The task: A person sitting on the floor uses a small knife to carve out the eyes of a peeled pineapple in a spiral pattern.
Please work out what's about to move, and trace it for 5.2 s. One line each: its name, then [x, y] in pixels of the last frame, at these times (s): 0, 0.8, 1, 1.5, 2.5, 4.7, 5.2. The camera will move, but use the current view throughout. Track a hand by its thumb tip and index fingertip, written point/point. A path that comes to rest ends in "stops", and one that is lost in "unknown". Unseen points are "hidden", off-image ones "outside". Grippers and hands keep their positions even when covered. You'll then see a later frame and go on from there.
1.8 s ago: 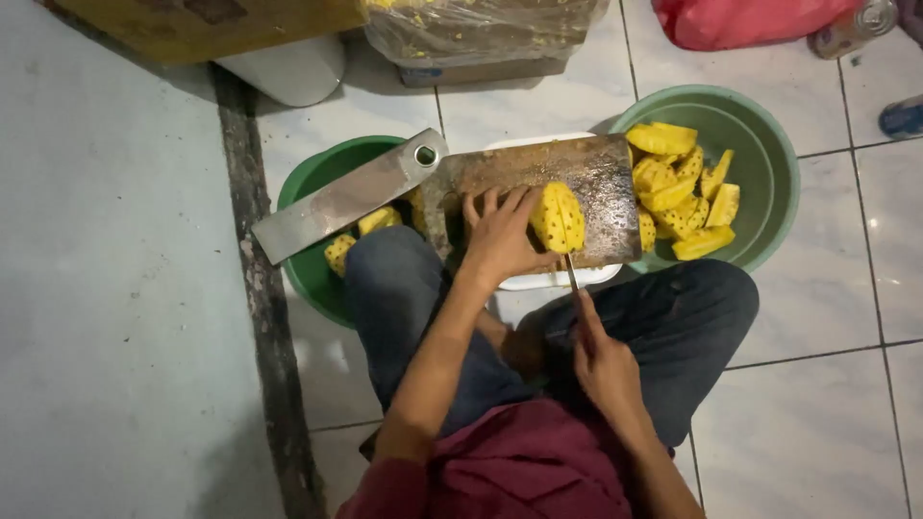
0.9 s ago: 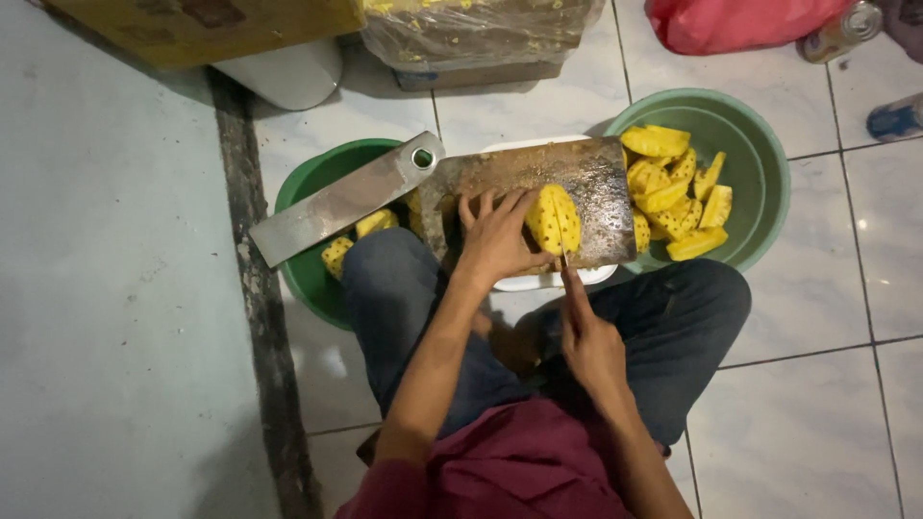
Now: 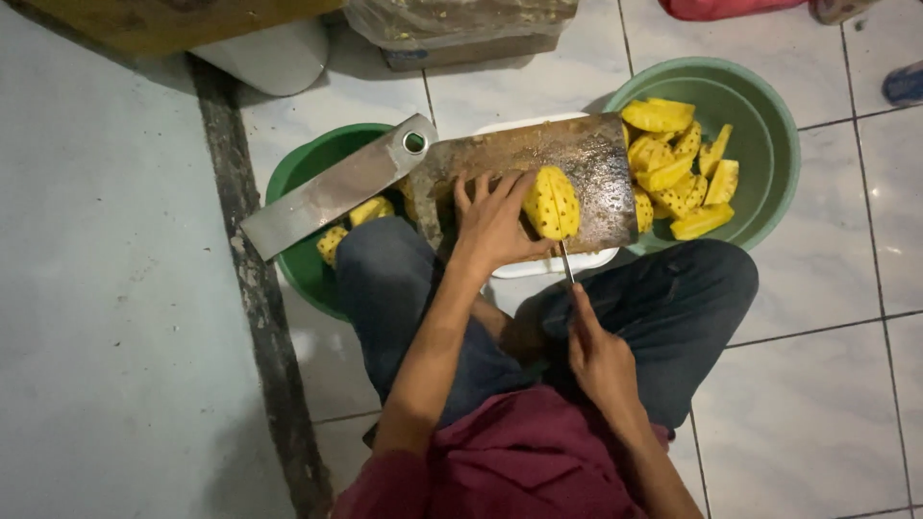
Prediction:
small knife with red handle: [568, 271] [562, 250] [563, 248] [566, 251] [566, 254] [576, 269] [576, 269]
right hand: [575, 333]/[574, 284] [567, 300]/[566, 256] [570, 307]/[568, 260] [569, 310]/[575, 259] [561, 311]/[574, 260] unknown

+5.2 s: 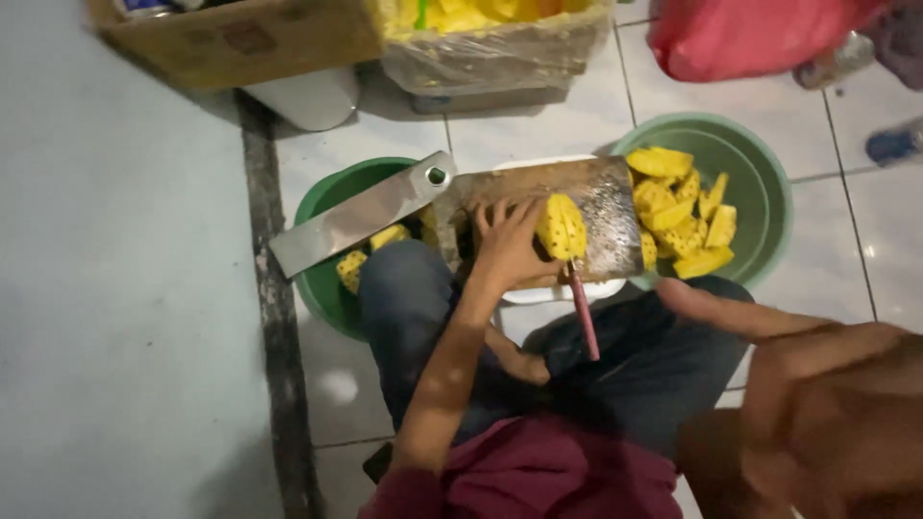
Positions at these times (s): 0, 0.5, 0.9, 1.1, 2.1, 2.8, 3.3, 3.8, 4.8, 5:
small knife with red handle: [577, 285] [569, 274] [568, 270] [572, 279] [582, 311] [580, 292] [577, 290] [576, 282] [582, 306] [581, 273]
right hand: [764, 502]/[830, 517] [560, 309]/[587, 275] [572, 306]/[577, 272] [579, 350]/[586, 291] [588, 373]/[599, 333] [586, 351]/[595, 315] [585, 351]/[594, 313] [584, 345]/[592, 307] [585, 367]/[595, 331] [583, 330]/[592, 294]

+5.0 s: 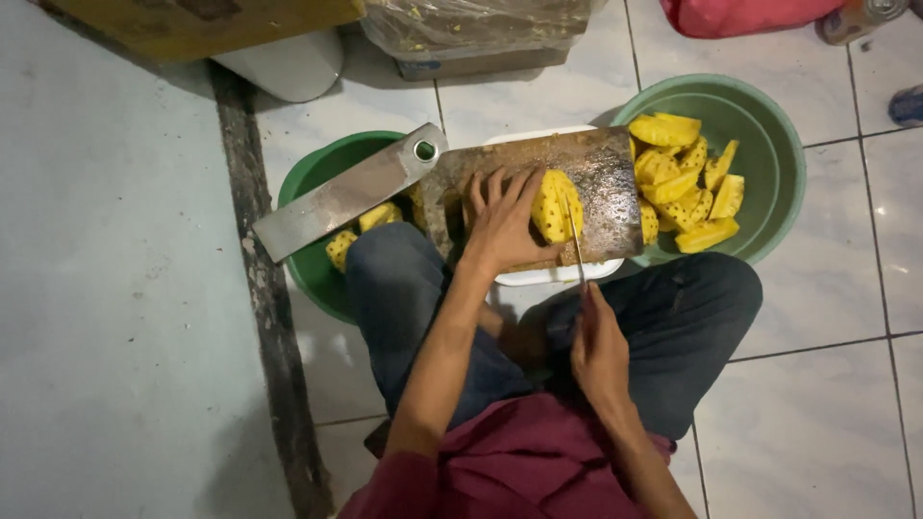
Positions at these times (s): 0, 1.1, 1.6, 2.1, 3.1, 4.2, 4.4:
small knife with red handle: [580, 262] [575, 286] [595, 281] [570, 255] [586, 289] [567, 261] [574, 277]
left hand: [558, 252]/[542, 171] [559, 249]/[540, 172] [559, 246]/[534, 169] [550, 245]/[552, 194] [557, 246]/[549, 187] stops
right hand: [578, 321]/[590, 286] [581, 348]/[588, 302] [595, 349]/[604, 309] [575, 308]/[576, 275] [591, 354]/[599, 321] [574, 311]/[571, 278] [581, 339]/[581, 304]

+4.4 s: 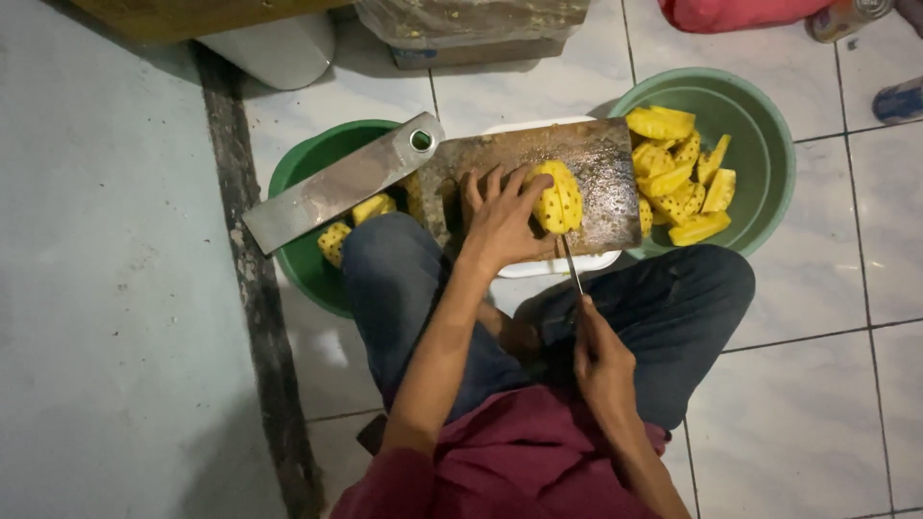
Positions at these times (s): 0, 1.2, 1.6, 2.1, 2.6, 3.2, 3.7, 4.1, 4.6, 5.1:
small knife with red handle: [574, 274] [566, 227] [568, 253] [569, 267] [576, 253] [565, 227] [580, 289] [579, 260] [570, 239] [564, 224]
right hand: [580, 336]/[581, 301] [568, 266]/[563, 235] [574, 302]/[574, 271] [574, 325]/[578, 289] [580, 312]/[583, 280] [567, 265]/[563, 232] [586, 358]/[592, 322] [586, 322]/[591, 287] [578, 295]/[575, 259] [568, 268]/[564, 229]

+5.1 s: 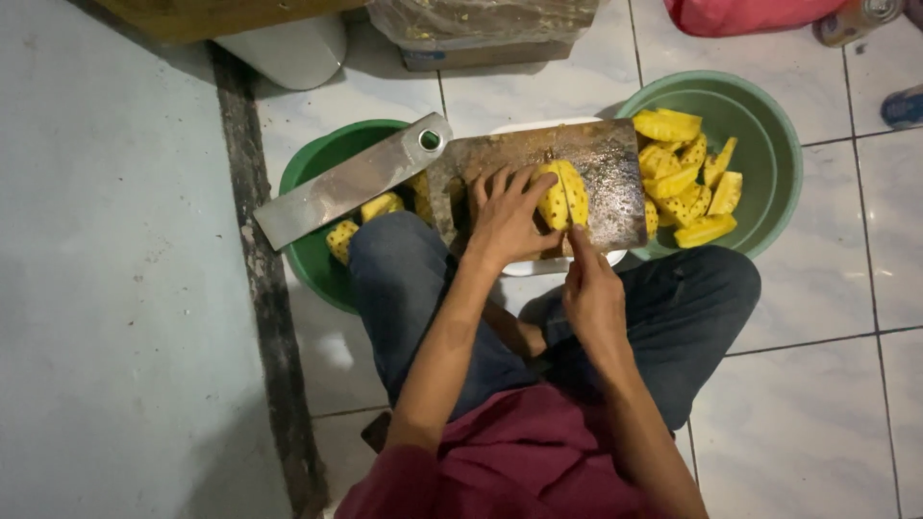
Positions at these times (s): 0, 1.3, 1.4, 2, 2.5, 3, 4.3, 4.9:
small knife with red handle: [571, 221] [578, 256] [575, 244] [576, 274] [590, 262] [576, 234] [578, 257] [577, 261]
right hand: [574, 265]/[571, 226] [585, 319]/[588, 280] [581, 307]/[584, 265] [584, 338]/[586, 295] [594, 327]/[602, 289] [583, 293]/[583, 253] [582, 312]/[587, 272] [583, 319]/[585, 272]

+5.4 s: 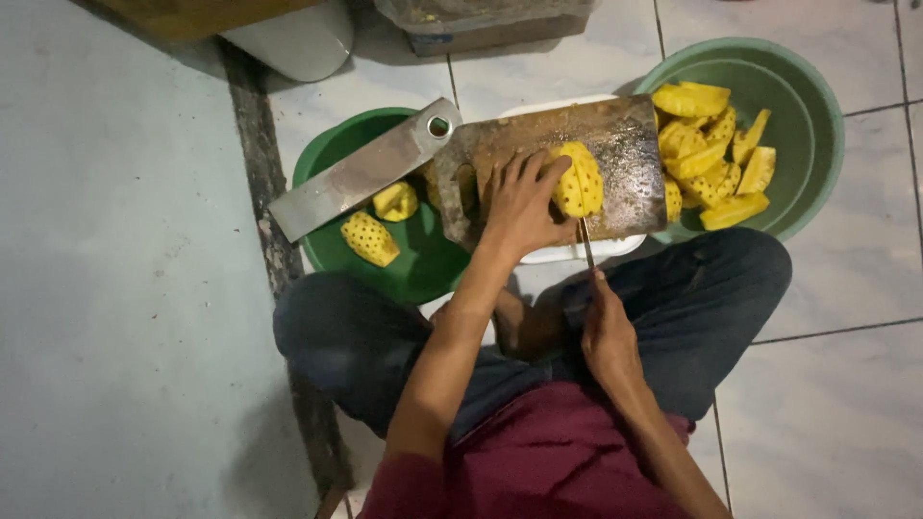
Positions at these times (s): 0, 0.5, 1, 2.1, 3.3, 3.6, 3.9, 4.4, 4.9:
small knife with red handle: [590, 255] [589, 234] [587, 219] [599, 231] [586, 200] [590, 228] [587, 220] [590, 232] [589, 238]
right hand: [595, 309]/[596, 272] [593, 289]/[591, 246] [589, 277]/[591, 231] [613, 293]/[608, 248] [597, 265]/[595, 203] [606, 296]/[598, 244] [601, 287]/[593, 235] [601, 291]/[595, 249] [598, 297]/[593, 258]

